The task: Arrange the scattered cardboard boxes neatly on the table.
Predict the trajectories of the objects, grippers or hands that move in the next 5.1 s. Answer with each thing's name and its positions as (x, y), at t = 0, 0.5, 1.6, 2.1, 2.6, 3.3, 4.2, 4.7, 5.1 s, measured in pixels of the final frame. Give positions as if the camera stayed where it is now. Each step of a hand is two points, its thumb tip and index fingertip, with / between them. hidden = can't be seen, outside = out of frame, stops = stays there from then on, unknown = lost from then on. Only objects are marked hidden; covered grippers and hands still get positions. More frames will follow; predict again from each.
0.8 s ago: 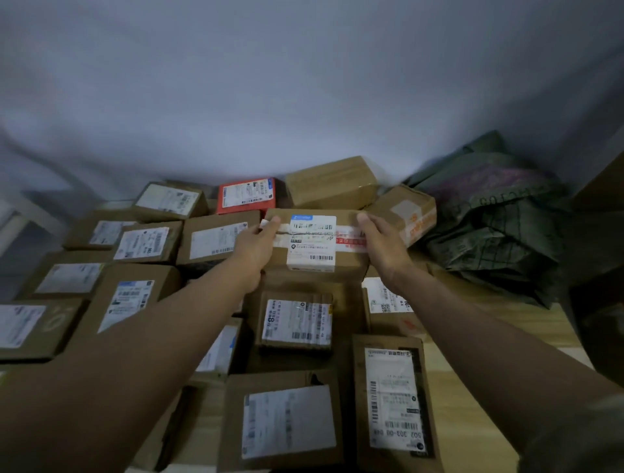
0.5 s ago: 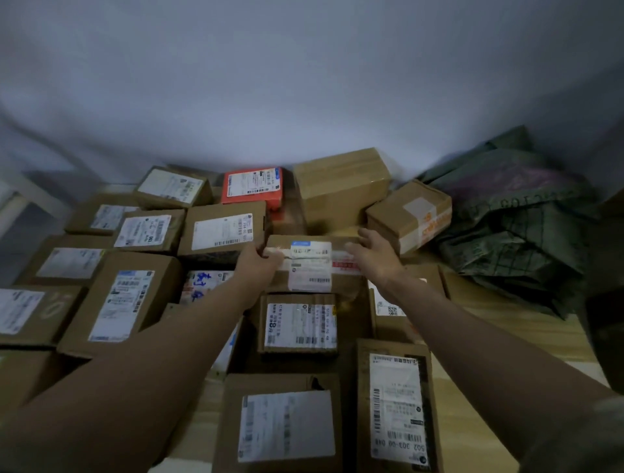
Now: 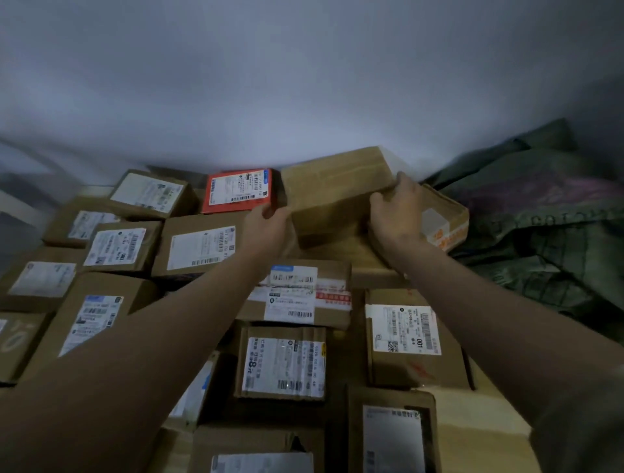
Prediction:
large cardboard box with white-and-blue label: (338, 192) (329, 180) (261, 226) (301, 188) (323, 187) (307, 191) stops
small cardboard box with orange-printed tape: (435, 222) (435, 222) (435, 222) (435, 222) (435, 222) (420, 231) (367, 241) (280, 315) (279, 280)
left hand: (288, 208)/(288, 211) (286, 154)/(275, 181) (207, 208)/(220, 214) (265, 202)/(261, 198) (281, 197)/(274, 183) (395, 233)/(395, 242) (307, 164)/(302, 194) (245, 206)/(280, 237) (253, 259)/(245, 198)
right hand: (374, 192)/(386, 179) (370, 157)/(387, 175) (383, 199)/(350, 213) (369, 178)/(368, 173) (372, 200)/(371, 182) (406, 229)/(433, 240) (439, 225)/(409, 229) (335, 324)/(333, 288) (337, 320)/(399, 223)

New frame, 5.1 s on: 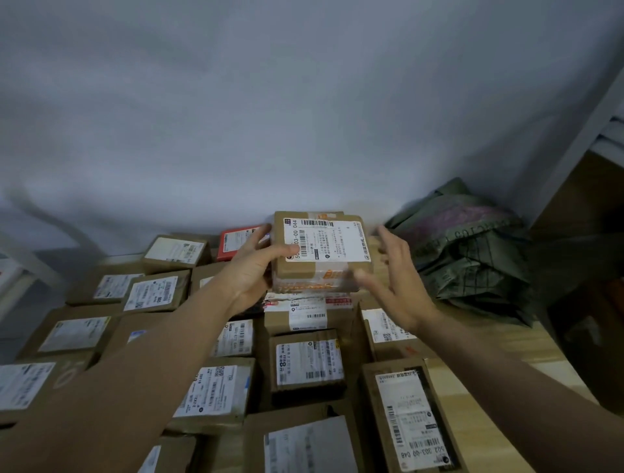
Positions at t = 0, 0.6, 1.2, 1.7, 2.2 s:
small cardboard box with orange-printed tape: (321, 250) (372, 255) (339, 251) (312, 265) (309, 275)
left hand: (298, 250)/(284, 223) (310, 314)/(297, 268) (305, 333)/(311, 280) (313, 327)/(297, 284) (326, 338)/(307, 310)
right hand: (354, 270)/(375, 224) (391, 246)/(384, 260) (350, 239)/(350, 252) (335, 262)/(330, 269) (412, 318)/(424, 332)

